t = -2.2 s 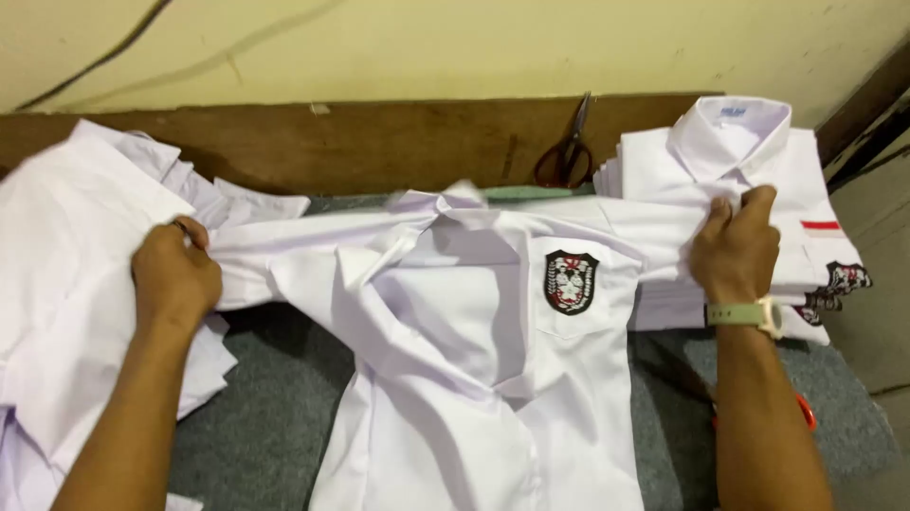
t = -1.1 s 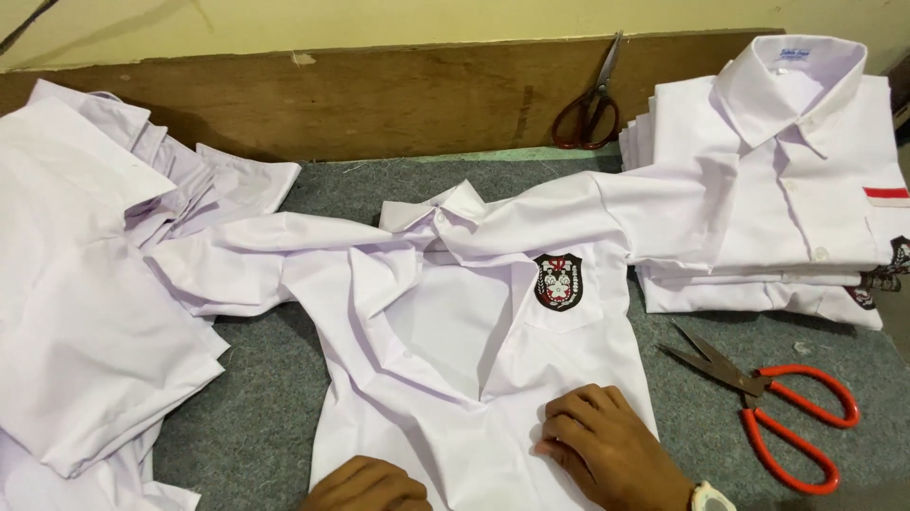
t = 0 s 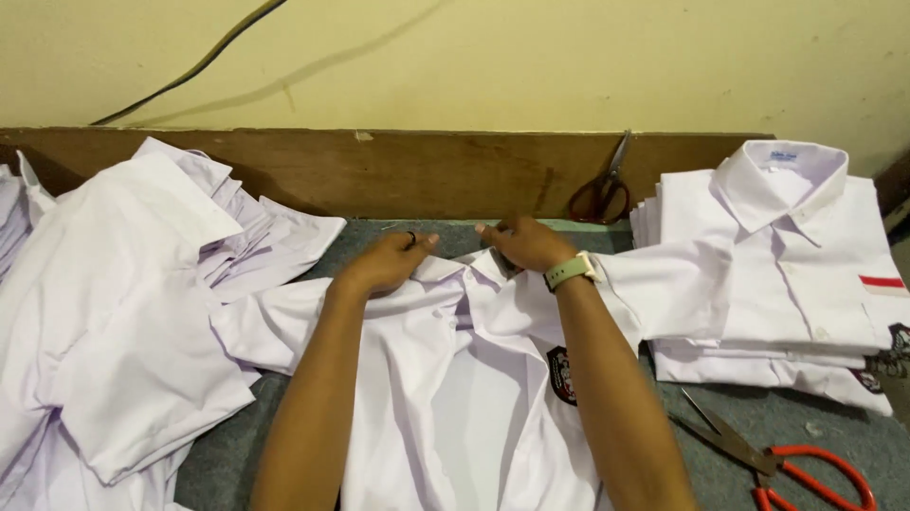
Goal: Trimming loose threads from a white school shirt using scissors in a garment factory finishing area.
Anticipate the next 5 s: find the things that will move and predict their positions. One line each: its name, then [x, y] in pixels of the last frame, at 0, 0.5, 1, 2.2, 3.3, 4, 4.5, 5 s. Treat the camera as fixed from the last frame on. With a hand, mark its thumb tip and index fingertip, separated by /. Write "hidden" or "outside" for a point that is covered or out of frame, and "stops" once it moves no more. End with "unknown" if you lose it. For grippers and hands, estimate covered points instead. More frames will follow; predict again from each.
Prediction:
white school shirt with pocket badge: [472, 419] [473, 395] [472, 401] [477, 401] [477, 395] [478, 401] [479, 401] [475, 394]
left hand: [436, 241]/[433, 253] [422, 227]/[430, 219] [421, 228]/[429, 222] [406, 245]/[398, 238] [382, 243]/[382, 246] [382, 243]/[383, 246] [379, 245]/[382, 247] [451, 244]/[443, 224]
right hand: [471, 229]/[492, 235] [482, 224]/[489, 208] [471, 232]/[479, 227] [508, 223]/[514, 230] [530, 226]/[538, 227] [534, 231]/[530, 231] [533, 232]/[528, 231] [552, 168]/[537, 159]

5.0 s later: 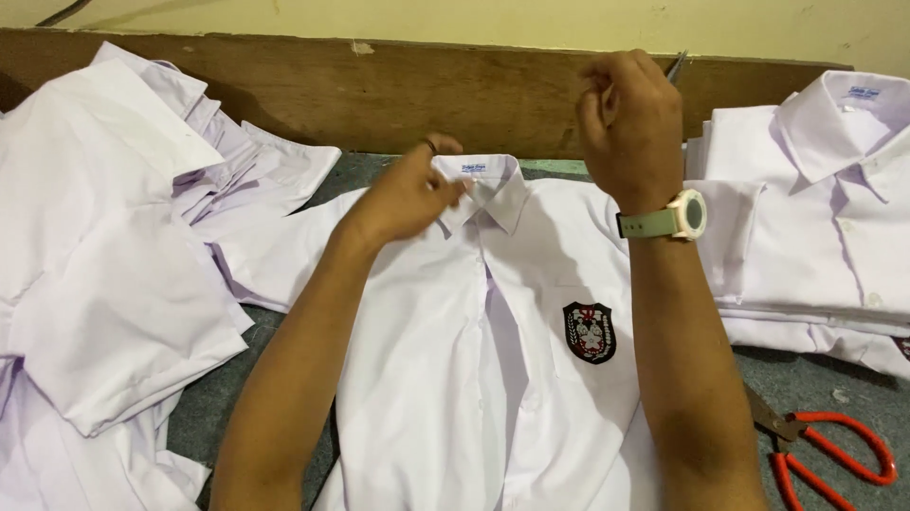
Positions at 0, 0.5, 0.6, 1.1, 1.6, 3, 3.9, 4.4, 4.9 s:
white school shirt with pocket badge: [486, 349] [493, 345] [493, 345] [493, 344] [493, 348] [494, 332] stops
scissors with bright red handles: [786, 429] [786, 429] [786, 429] [790, 437] [817, 467] [573, 289] [581, 285] stops
left hand: [469, 181]/[460, 157] [499, 260]/[498, 231] [498, 262]/[497, 236] [495, 273]/[501, 257] [493, 277]/[498, 263] [488, 268]/[491, 251] [489, 268]/[489, 248] [486, 274]/[489, 249] [490, 282]/[495, 259]
right hand: [599, 92]/[583, 78] [648, 122]/[650, 109] [660, 149]/[664, 131] [810, 489]/[812, 439] outside/[860, 477] [588, 323]/[584, 291] stops

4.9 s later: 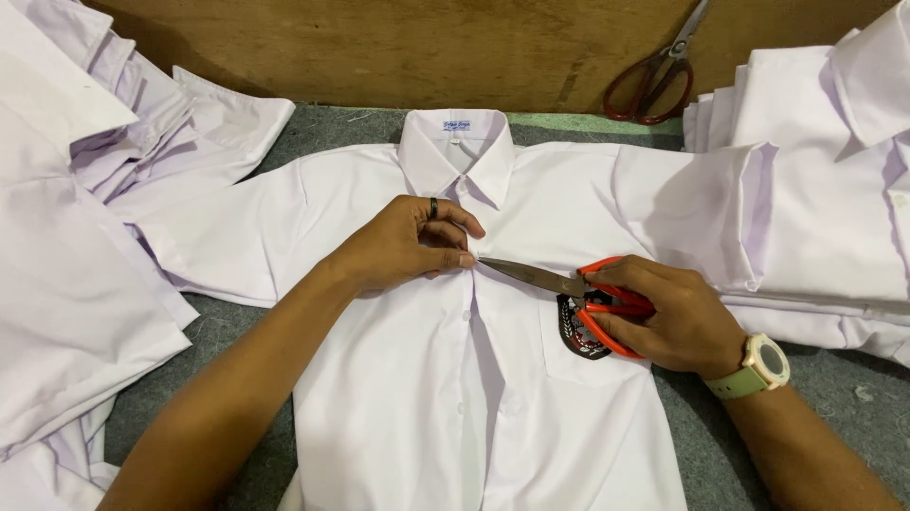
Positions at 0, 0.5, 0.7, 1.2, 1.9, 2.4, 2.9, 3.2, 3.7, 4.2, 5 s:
left hand: [472, 267]/[479, 239] [472, 270]/[477, 253] [474, 267]/[477, 253] [475, 264]/[477, 256] [478, 255]/[478, 254] [477, 258]/[475, 255] [476, 259]/[475, 256] [476, 255]/[478, 252] [478, 259]/[481, 251] [476, 232]/[474, 235] [478, 250]/[478, 226]
right hand: [592, 314]/[590, 279] [596, 318]/[590, 281] [595, 318]/[591, 281] [596, 320]/[593, 283] [591, 304]/[595, 283] [588, 303]/[592, 282] [589, 302]/[591, 285] [583, 310]/[581, 283] [593, 306]/[595, 280] [597, 303]/[598, 275] [602, 295]/[607, 265]

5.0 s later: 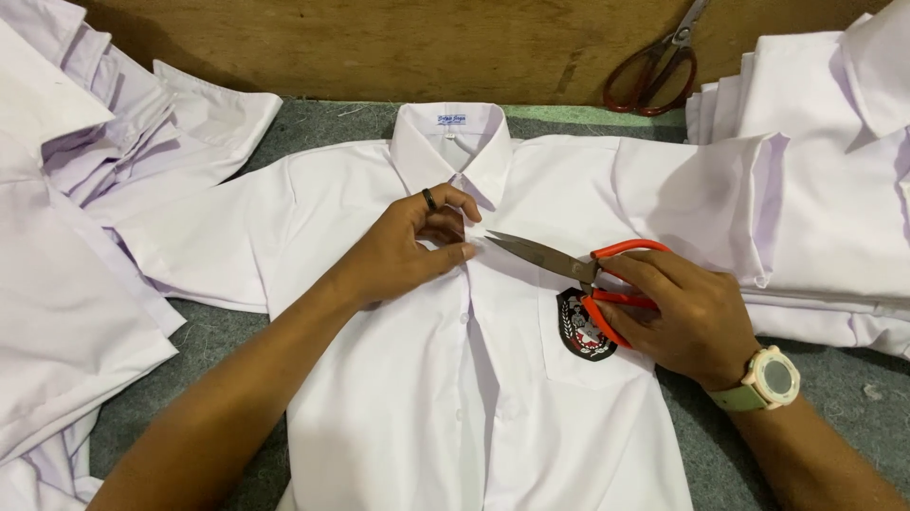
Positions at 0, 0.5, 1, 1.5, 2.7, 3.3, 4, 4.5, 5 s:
scissors with bright red handles: [584, 271] [580, 273] [576, 272] [574, 272] [575, 270] [577, 271] [574, 273] [576, 270] [613, 251]
left hand: [475, 250]/[475, 225] [474, 240]/[473, 242] [469, 229]/[473, 229] [466, 239]/[471, 222] [471, 245]/[471, 210] [471, 243]/[471, 215] [478, 245]/[479, 204] [477, 246]/[480, 202] [478, 248]/[482, 223]
right hand: [603, 294]/[608, 264] [601, 297]/[605, 265] [598, 296]/[598, 263] [589, 299]/[590, 263] [591, 305]/[591, 262] [589, 301]/[591, 263] [585, 302]/[589, 263] [590, 303]/[591, 264] [610, 283]/[632, 241]

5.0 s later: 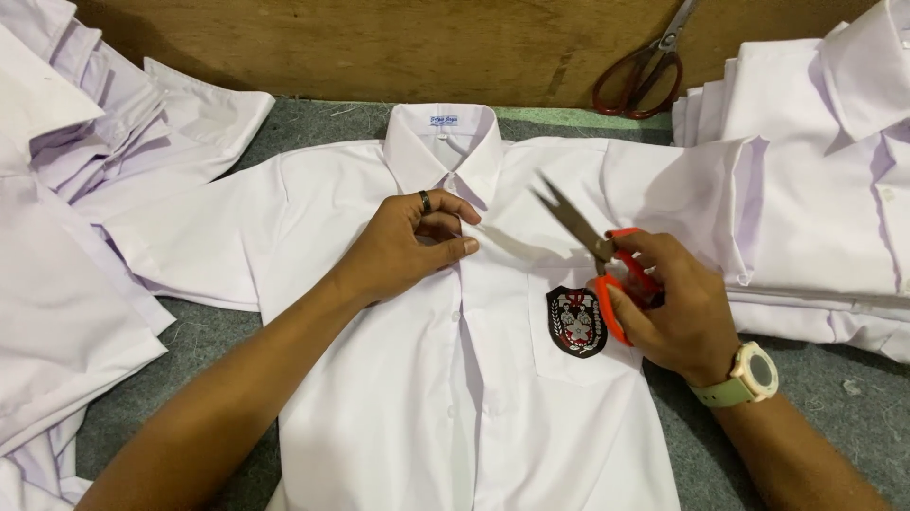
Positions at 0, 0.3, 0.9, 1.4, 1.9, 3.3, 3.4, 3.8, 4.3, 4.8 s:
scissors with bright red handles: [601, 250] [566, 272] [566, 271] [563, 270] [562, 269] [563, 268] [566, 267] [568, 267] [575, 258] [558, 279]
left hand: [469, 246]/[473, 222] [470, 246]/[471, 214] [469, 246]/[469, 204] [470, 246]/[470, 204] [470, 247]/[470, 205] [465, 229]/[471, 222] [462, 225]/[468, 219] [452, 207]/[458, 205] [297, 135]/[290, 80] [313, 154]/[336, 120]
right hand: [598, 281]/[619, 240] [574, 298]/[581, 260] [573, 299]/[579, 260] [577, 301]/[578, 261] [580, 304]/[578, 263] [582, 292]/[582, 256] [584, 291]/[586, 254] [585, 293]/[586, 257] [593, 283]/[598, 249] [575, 297]/[581, 250]

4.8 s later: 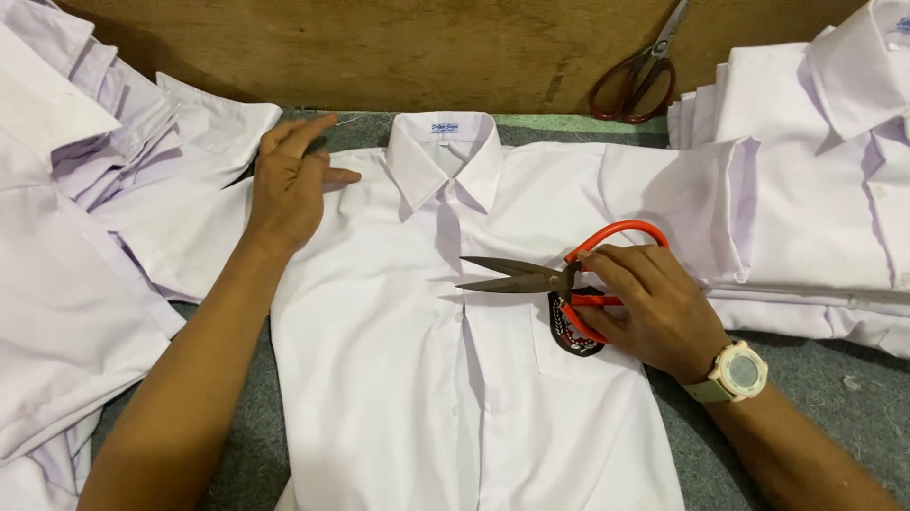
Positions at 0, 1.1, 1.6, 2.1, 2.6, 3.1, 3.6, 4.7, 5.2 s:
scissors with bright red handles: [559, 280] [593, 281] [601, 308] [581, 340] stops
left hand: [320, 161]/[342, 129] [500, 335]/[487, 330] [487, 328]/[488, 329] [470, 320]/[463, 345] [466, 318]/[468, 342] [466, 319]/[473, 339] [466, 318]/[462, 343] [469, 327]/[466, 329] [470, 330]/[467, 329]
right hand: [577, 297]/[580, 250] [597, 312]/[609, 264] [614, 339]/[613, 286] [610, 371]/[591, 314] [620, 376]/[602, 317] [619, 378]/[598, 320] [618, 376]/[598, 320] [618, 361]/[606, 318] [617, 365]/[602, 320]

